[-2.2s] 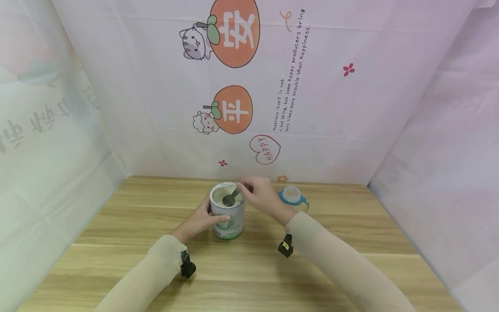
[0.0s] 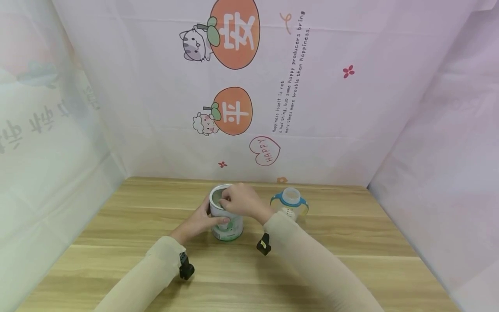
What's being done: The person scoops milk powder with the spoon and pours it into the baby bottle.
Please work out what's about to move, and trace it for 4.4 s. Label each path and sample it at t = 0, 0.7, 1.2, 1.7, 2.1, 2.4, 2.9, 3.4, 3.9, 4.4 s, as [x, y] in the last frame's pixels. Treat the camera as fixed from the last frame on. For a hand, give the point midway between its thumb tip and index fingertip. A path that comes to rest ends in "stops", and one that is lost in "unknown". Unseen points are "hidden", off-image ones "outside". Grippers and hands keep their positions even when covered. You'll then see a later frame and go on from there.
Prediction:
metal measuring spoon: [223, 205] [224, 200] [224, 199] [231, 196] [233, 196] [234, 195] [238, 192] [239, 193] [239, 194] [241, 189]
right hand: [229, 204] [231, 198] [234, 194] [245, 189] [247, 187] [249, 187] [254, 186] [257, 187] [256, 187] [258, 183]

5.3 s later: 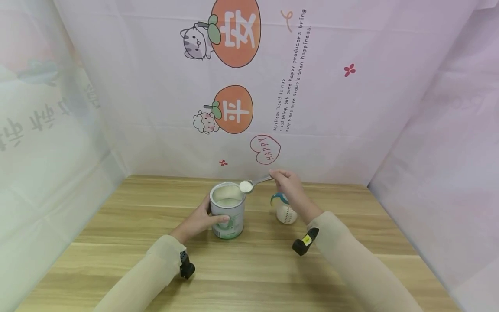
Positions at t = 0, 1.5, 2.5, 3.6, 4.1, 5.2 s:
metal measuring spoon: [257, 182] [304, 182] [303, 185] [298, 191] stops
right hand: [279, 177] [323, 180] [321, 183] [308, 190] stops

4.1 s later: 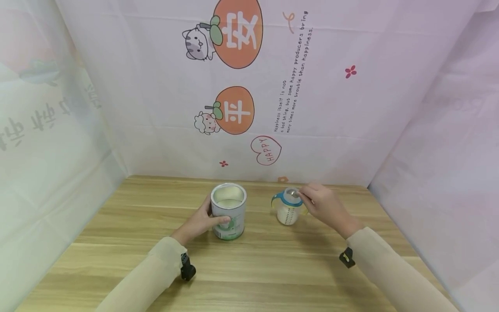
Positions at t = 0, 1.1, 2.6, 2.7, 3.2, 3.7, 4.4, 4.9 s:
metal measuring spoon: [296, 192] [297, 191] [292, 184] [288, 184] [269, 182] [252, 182] [241, 189] [236, 194]
right hand: [304, 195] [307, 193] [309, 180] [305, 180] [287, 176] [270, 175] [253, 182] [245, 188]

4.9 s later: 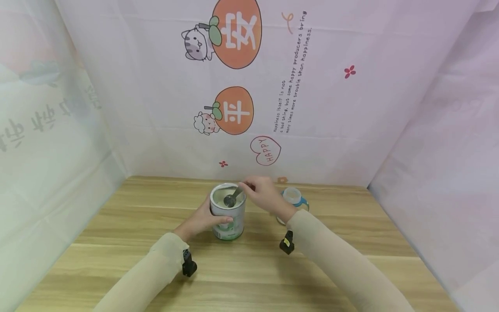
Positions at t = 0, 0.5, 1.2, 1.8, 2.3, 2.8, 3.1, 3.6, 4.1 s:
right hand: [244, 188] [239, 193] [237, 200] [239, 204] [240, 204] [237, 199] [242, 198] [244, 189] [249, 188]

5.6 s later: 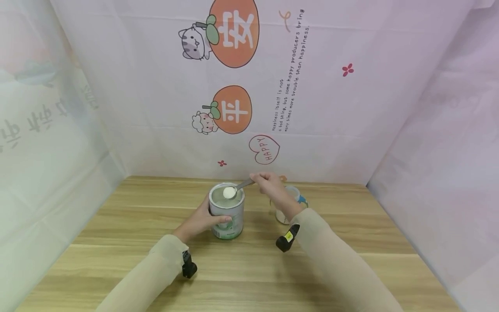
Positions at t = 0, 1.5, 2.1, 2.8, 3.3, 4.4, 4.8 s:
metal measuring spoon: [241, 186] [274, 181] [293, 181] [306, 182] [304, 184] [298, 190] [296, 192]
right hand: [255, 179] [289, 177] [310, 176] [323, 177] [323, 182] [306, 188] [304, 194]

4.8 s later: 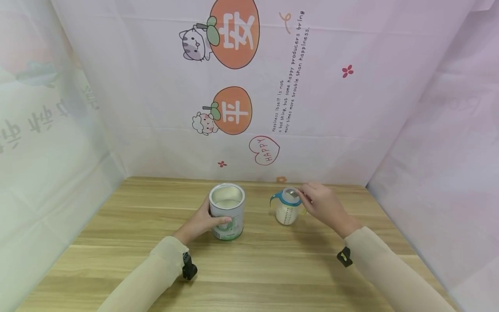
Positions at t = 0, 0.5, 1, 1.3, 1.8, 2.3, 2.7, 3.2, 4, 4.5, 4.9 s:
metal measuring spoon: [296, 192] [296, 193] [295, 192] [295, 192] [294, 191] [300, 187] [299, 183] [285, 181] [258, 182] [243, 188] [238, 193]
right hand: [304, 195] [302, 197] [302, 198] [303, 198] [302, 196] [313, 185] [316, 181] [304, 179] [275, 177] [258, 182] [252, 187]

